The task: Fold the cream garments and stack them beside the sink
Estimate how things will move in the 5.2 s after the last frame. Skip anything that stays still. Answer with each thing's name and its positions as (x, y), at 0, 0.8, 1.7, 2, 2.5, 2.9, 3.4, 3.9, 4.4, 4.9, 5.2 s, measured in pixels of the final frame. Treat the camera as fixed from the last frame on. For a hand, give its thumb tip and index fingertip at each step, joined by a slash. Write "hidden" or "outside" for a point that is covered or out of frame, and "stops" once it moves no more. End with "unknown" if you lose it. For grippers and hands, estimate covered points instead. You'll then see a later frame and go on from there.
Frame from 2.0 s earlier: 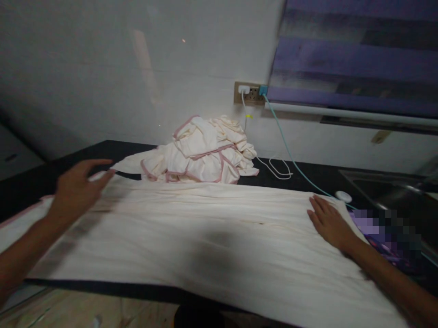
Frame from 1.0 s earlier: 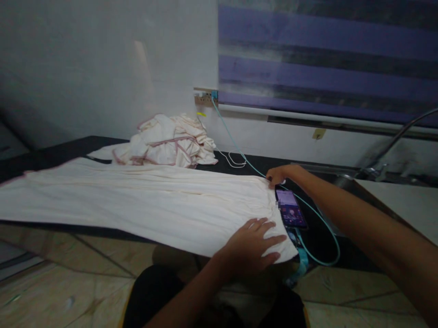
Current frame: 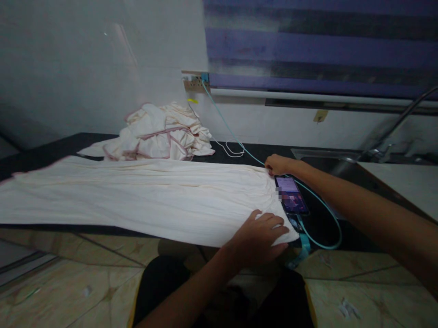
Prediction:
cream trousers with pink trim: (163, 195) (149, 196) (154, 207) (152, 207) (153, 207) (149, 207) (149, 207) (148, 209) (149, 208) (150, 209) (152, 211)
left hand: (286, 248)/(289, 235) (287, 246)/(289, 231) (269, 241)/(272, 226) (232, 184)/(236, 195) (225, 190)/(239, 191) (222, 205)/(232, 199) (217, 204)/(228, 198) (218, 208)/(226, 201) (207, 205)/(210, 193) (206, 204)/(214, 195) (200, 204)/(207, 195)
right hand: (274, 173)/(270, 173) (293, 207)/(283, 208) (296, 245)/(287, 244) (281, 239)/(285, 243) (268, 217)/(271, 221) (251, 199)/(249, 198) (257, 207)/(254, 201) (283, 248)/(272, 234) (294, 245)/(283, 236) (265, 201)/(258, 196) (254, 206)/(253, 199)

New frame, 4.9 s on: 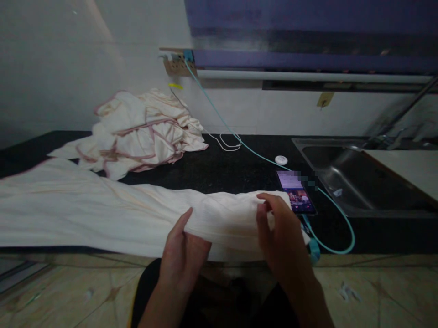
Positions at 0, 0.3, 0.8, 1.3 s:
cream trousers with pink trim: (133, 219) (137, 219) (145, 219) (149, 216)
left hand: (198, 211)/(208, 199) (190, 212)/(200, 199) (144, 207)/(158, 192) (100, 207)/(116, 186)
right hand: (268, 208)/(259, 199) (255, 208)/(252, 200) (248, 214)/(249, 198) (248, 214)/(250, 198)

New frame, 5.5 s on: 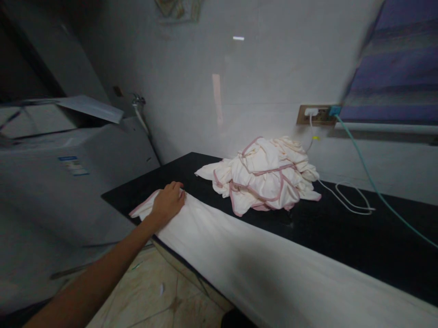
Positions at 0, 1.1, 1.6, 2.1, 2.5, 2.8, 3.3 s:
cream trousers with pink trim: (264, 269) (266, 274) (261, 273) (258, 270) (284, 285) (316, 306) (334, 314)
left hand: (185, 193)/(185, 188) (177, 200)/(175, 192) (164, 199)/(169, 195) (198, 193)/(195, 183) outside unknown

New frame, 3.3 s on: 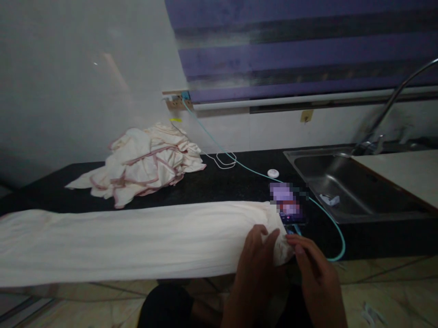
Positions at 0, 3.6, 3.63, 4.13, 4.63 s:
right hand: (298, 248)/(287, 243) (208, 232)/(210, 213) (208, 232)/(211, 212) (250, 221)/(252, 205) (279, 230)/(271, 222)

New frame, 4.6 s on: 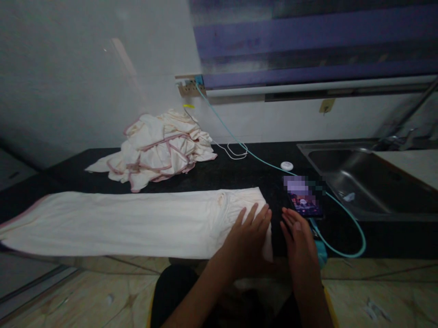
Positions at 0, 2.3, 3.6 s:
cream trousers with pink trim: (147, 224) (159, 226) (156, 225)
left hand: (282, 267)/(275, 215) (211, 207)/(229, 179) (258, 251)/(260, 210)
right hand: (298, 221)/(288, 213) (205, 210)/(211, 193) (261, 218)/(260, 207)

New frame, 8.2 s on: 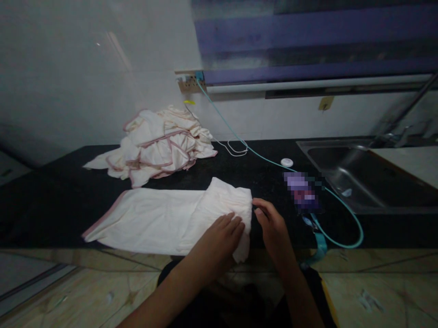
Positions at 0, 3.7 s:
cream trousers with pink trim: (178, 221) (208, 221)
left hand: (226, 253)/(246, 228) (184, 217)/(186, 206)
right hand: (259, 211)/(253, 204) (245, 214)/(246, 202)

